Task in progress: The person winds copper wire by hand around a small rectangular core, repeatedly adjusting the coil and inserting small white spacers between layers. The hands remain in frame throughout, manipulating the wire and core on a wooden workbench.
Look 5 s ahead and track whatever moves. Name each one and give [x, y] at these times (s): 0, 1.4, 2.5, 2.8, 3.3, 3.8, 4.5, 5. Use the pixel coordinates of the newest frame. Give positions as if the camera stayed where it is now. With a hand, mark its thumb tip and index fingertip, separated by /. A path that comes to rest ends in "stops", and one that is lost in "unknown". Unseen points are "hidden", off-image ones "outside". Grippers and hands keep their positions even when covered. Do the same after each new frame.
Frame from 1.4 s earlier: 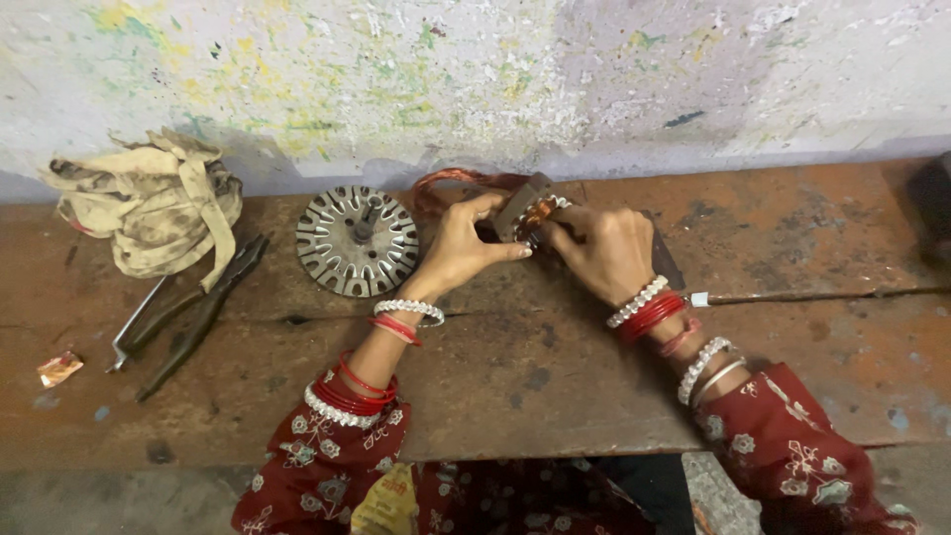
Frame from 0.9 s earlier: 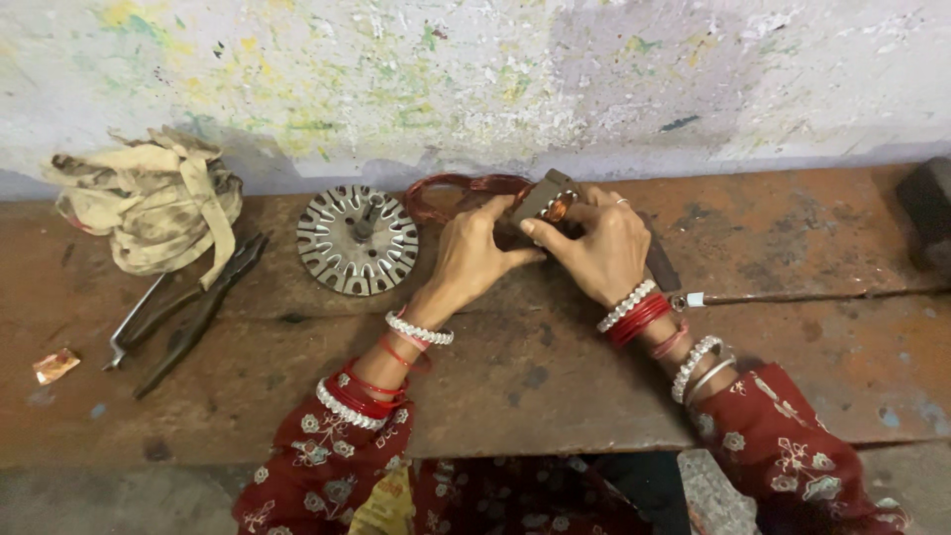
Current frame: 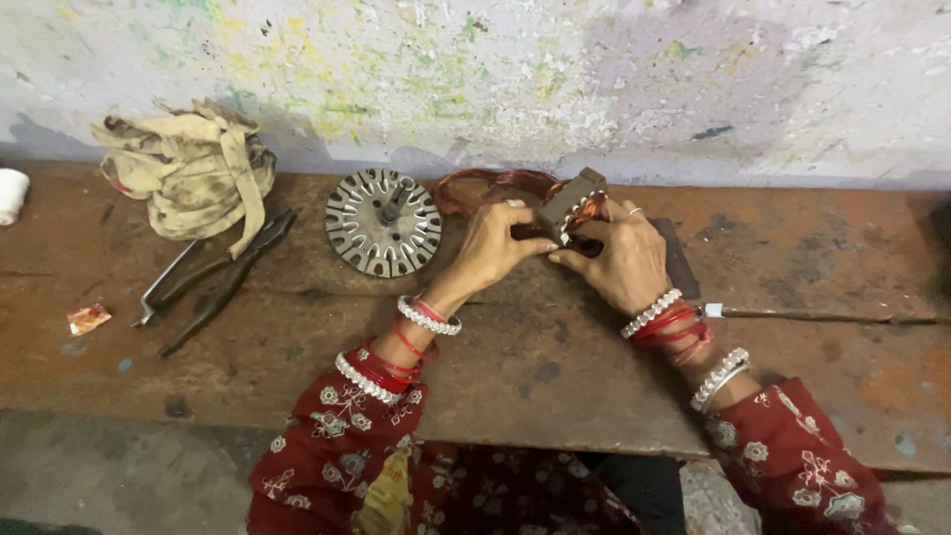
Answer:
small rectangular stator core with copper windings: [575, 207] [575, 205] [577, 207] [580, 207] [579, 200] [570, 203] [576, 215] [549, 223]
looped bundle of copper wire: [483, 186] [484, 184] [492, 184] [491, 183] [482, 177] [479, 180] [486, 180] [477, 153]
left hand: [550, 246]/[547, 229] [552, 245]/[540, 224] [548, 243]/[539, 222] [545, 239]/[544, 222] [560, 238]/[546, 183] [552, 232]/[541, 188] [555, 245]/[549, 197] [530, 231]/[528, 196]
right hand: [556, 255]/[570, 225] [562, 253]/[585, 228] [569, 258]/[589, 227] [573, 261]/[584, 236] [569, 265]/[580, 241] [600, 246]/[601, 219] [605, 229]/[601, 195] [601, 238]/[613, 212]

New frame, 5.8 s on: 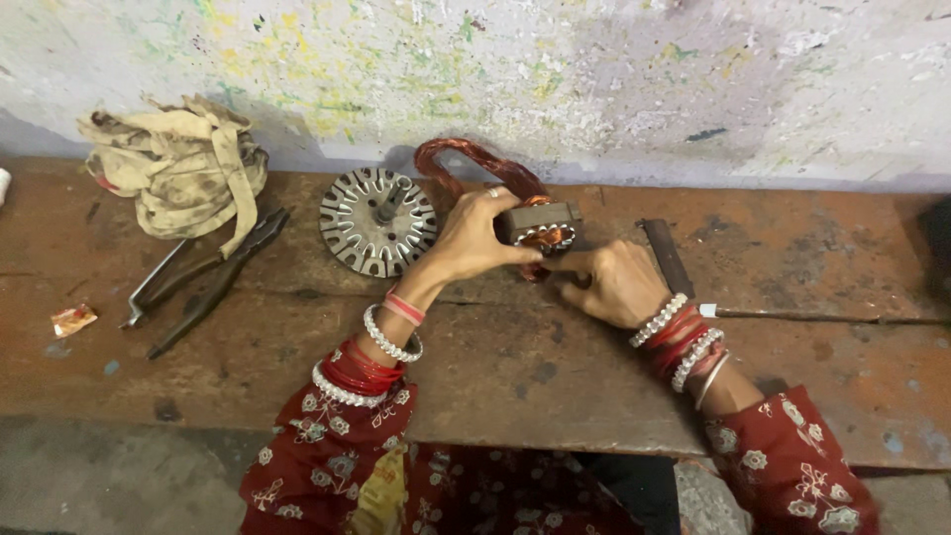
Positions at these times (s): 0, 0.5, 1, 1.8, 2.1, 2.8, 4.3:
small rectangular stator core with copper windings: [541, 227] [540, 222] [544, 216] [558, 202] [561, 203] [554, 207] [548, 217]
looped bundle of copper wire: [468, 160] [467, 156] [472, 138] [486, 136] [493, 131] [499, 116] [461, 160]
left hand: [535, 260]/[519, 216] [530, 248]/[513, 216] [549, 258]/[528, 155] [544, 296]/[538, 281] [565, 267]/[537, 269] [554, 242]/[530, 147] [550, 272]/[516, 185]
right hand: [565, 287]/[548, 262] [580, 241]/[595, 196] [557, 232]/[561, 180] [564, 217]/[574, 175] [566, 214]/[582, 171] [569, 219]/[584, 181] [590, 227]/[616, 181]

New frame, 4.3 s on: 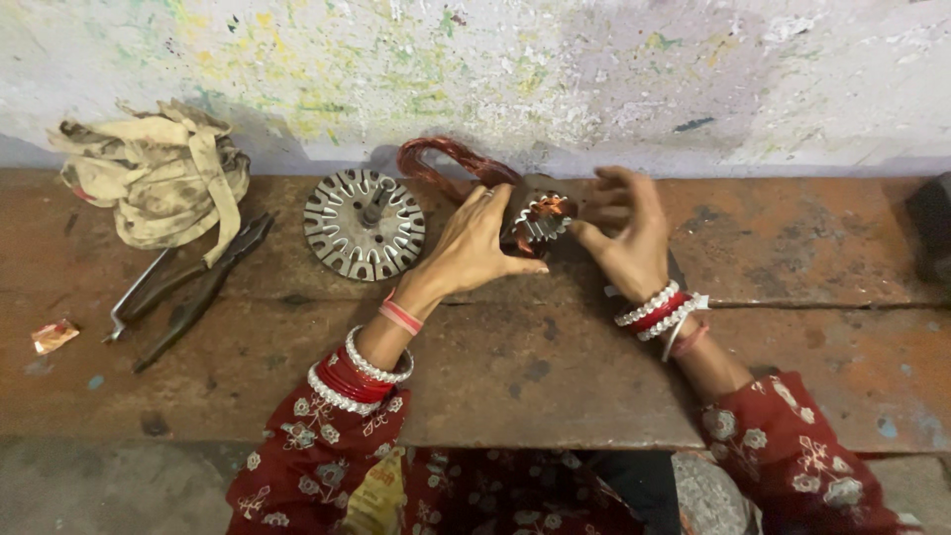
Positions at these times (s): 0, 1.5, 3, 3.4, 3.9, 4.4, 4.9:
left hand: [541, 272]/[505, 186] [537, 268]/[515, 202] [543, 273]/[517, 205] [538, 268]/[513, 201] [540, 268]/[515, 195] [540, 268]/[509, 199] [541, 270]/[509, 191]
right hand: [580, 226]/[604, 179] [561, 227]/[593, 196] [551, 233]/[580, 176] [601, 214]/[610, 177] [569, 261]/[554, 229] [611, 234]/[595, 226] [562, 284]/[565, 272]

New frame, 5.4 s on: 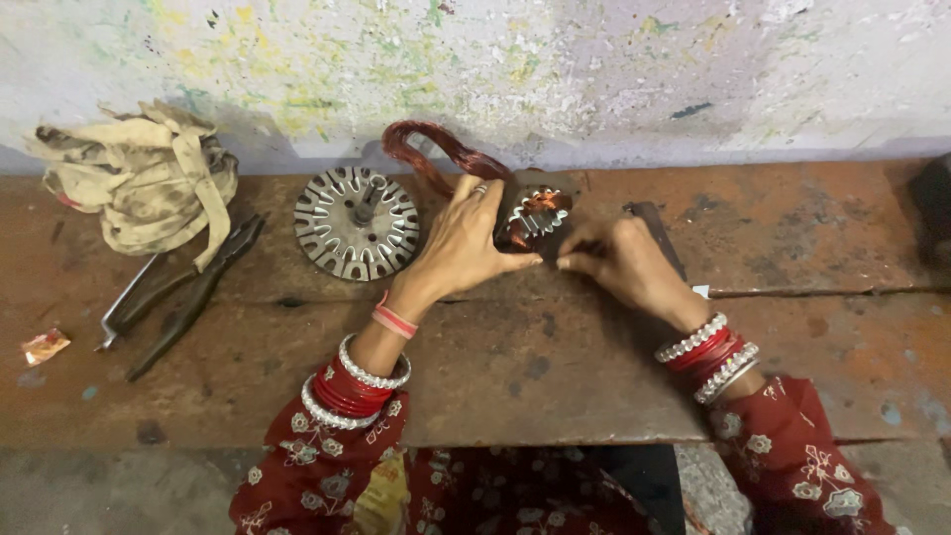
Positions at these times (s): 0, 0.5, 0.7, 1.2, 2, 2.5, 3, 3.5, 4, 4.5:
small rectangular stator core with copper windings: [535, 213] [533, 215] [534, 215] [519, 214] [527, 217] [534, 215] [514, 202] stops
looped bundle of copper wire: [437, 155] [435, 152] [435, 152] [472, 142] stops
small white paper spacer: [587, 251] [578, 232] [574, 227] [536, 261] [536, 261] [529, 262] [553, 241] stops
left hand: [535, 265]/[500, 193] [535, 264]/[498, 189] [534, 264]/[499, 198] [505, 280]/[474, 187] [521, 217]/[526, 189] [507, 210]/[514, 206] [524, 234]/[536, 221] [557, 240]/[552, 219] [544, 231]/[545, 235] [540, 232]/[542, 233]
right hand: [568, 263]/[565, 254] [593, 230]/[577, 223] [588, 226]/[581, 217] [588, 217]/[583, 214] [547, 269]/[543, 249] [542, 268]/[532, 255] [565, 236]/[559, 236] [567, 234]/[561, 227] [562, 230]/[561, 218] [555, 242]/[555, 219]

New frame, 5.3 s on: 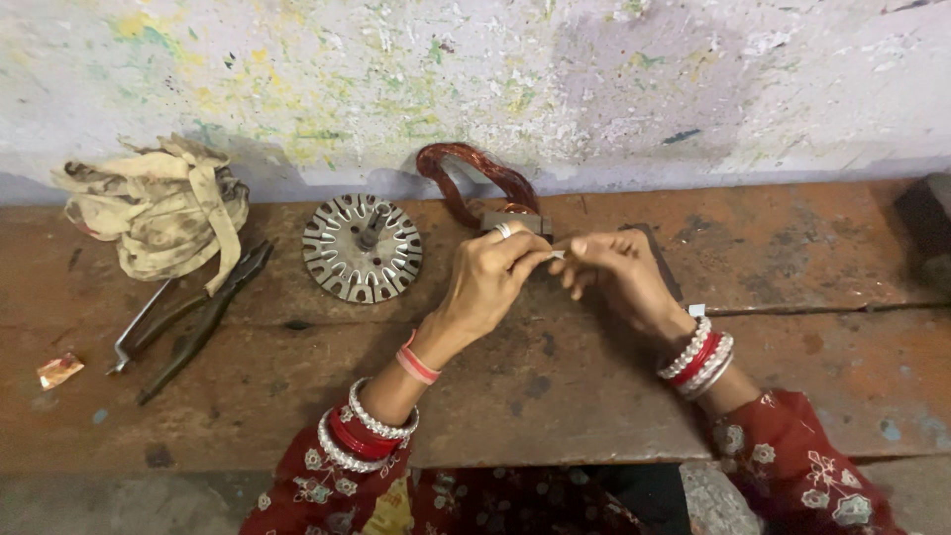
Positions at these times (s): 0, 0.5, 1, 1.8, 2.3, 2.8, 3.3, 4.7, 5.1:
small rectangular stator core with copper windings: [517, 224] [517, 224] [517, 224] [517, 224] [517, 224] [520, 239] [539, 231] [534, 234] [548, 229]
looped bundle of copper wire: [473, 174] [473, 174] [473, 174] [473, 174] [473, 174] [477, 173] [444, 183] [418, 199] [434, 188]
small white paper spacer: [557, 254] [555, 257] [556, 257] [554, 256] [571, 242] [555, 266] [574, 240] hidden hidden
left hand: [544, 253]/[542, 247] [553, 260]/[552, 250] [550, 257]/[545, 253] [547, 257]/[541, 254] [524, 236]/[503, 177] [506, 273]/[496, 205] [524, 254]/[514, 200] [551, 263]/[510, 175] [543, 272]/[523, 213]
right hand: [579, 246]/[561, 260] [572, 257]/[563, 265] [564, 261]/[557, 254] [561, 259]/[563, 248] [581, 241]/[586, 240] [568, 260]/[562, 250] [587, 238]/[585, 225] [559, 258]/[570, 253] [571, 253]/[578, 245]

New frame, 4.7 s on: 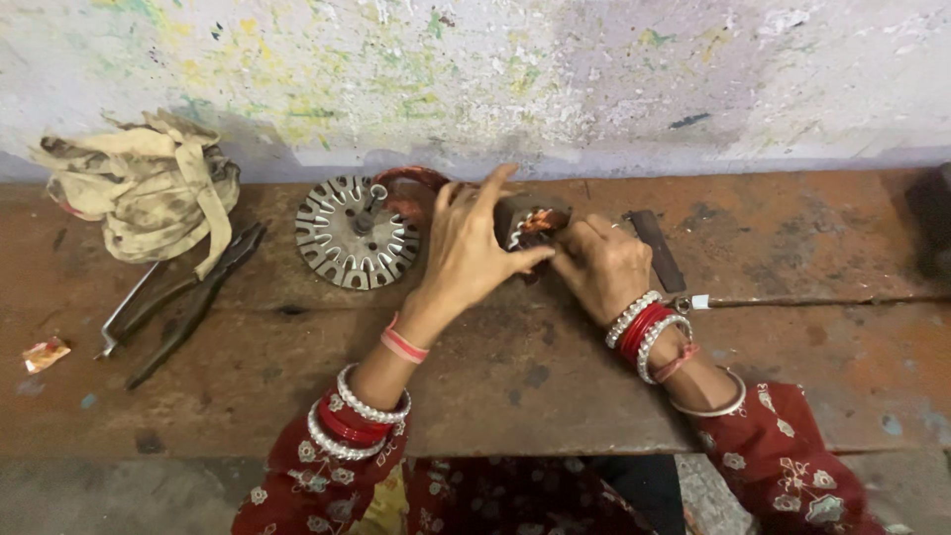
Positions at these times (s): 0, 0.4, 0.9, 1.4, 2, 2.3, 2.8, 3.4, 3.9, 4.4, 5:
looped bundle of copper wire: [412, 187] [429, 176] [439, 198] [439, 200] [433, 202] [433, 202] [439, 198] stops
left hand: [549, 255]/[508, 163] [540, 265]/[521, 203] [523, 275]/[513, 223] [528, 274]/[520, 232] [523, 284]/[517, 215] [515, 291]/[513, 226] [522, 272]/[505, 213] [523, 283]/[515, 223] [525, 283]/[517, 222] [526, 280]/[515, 223] [522, 275]/[505, 218]

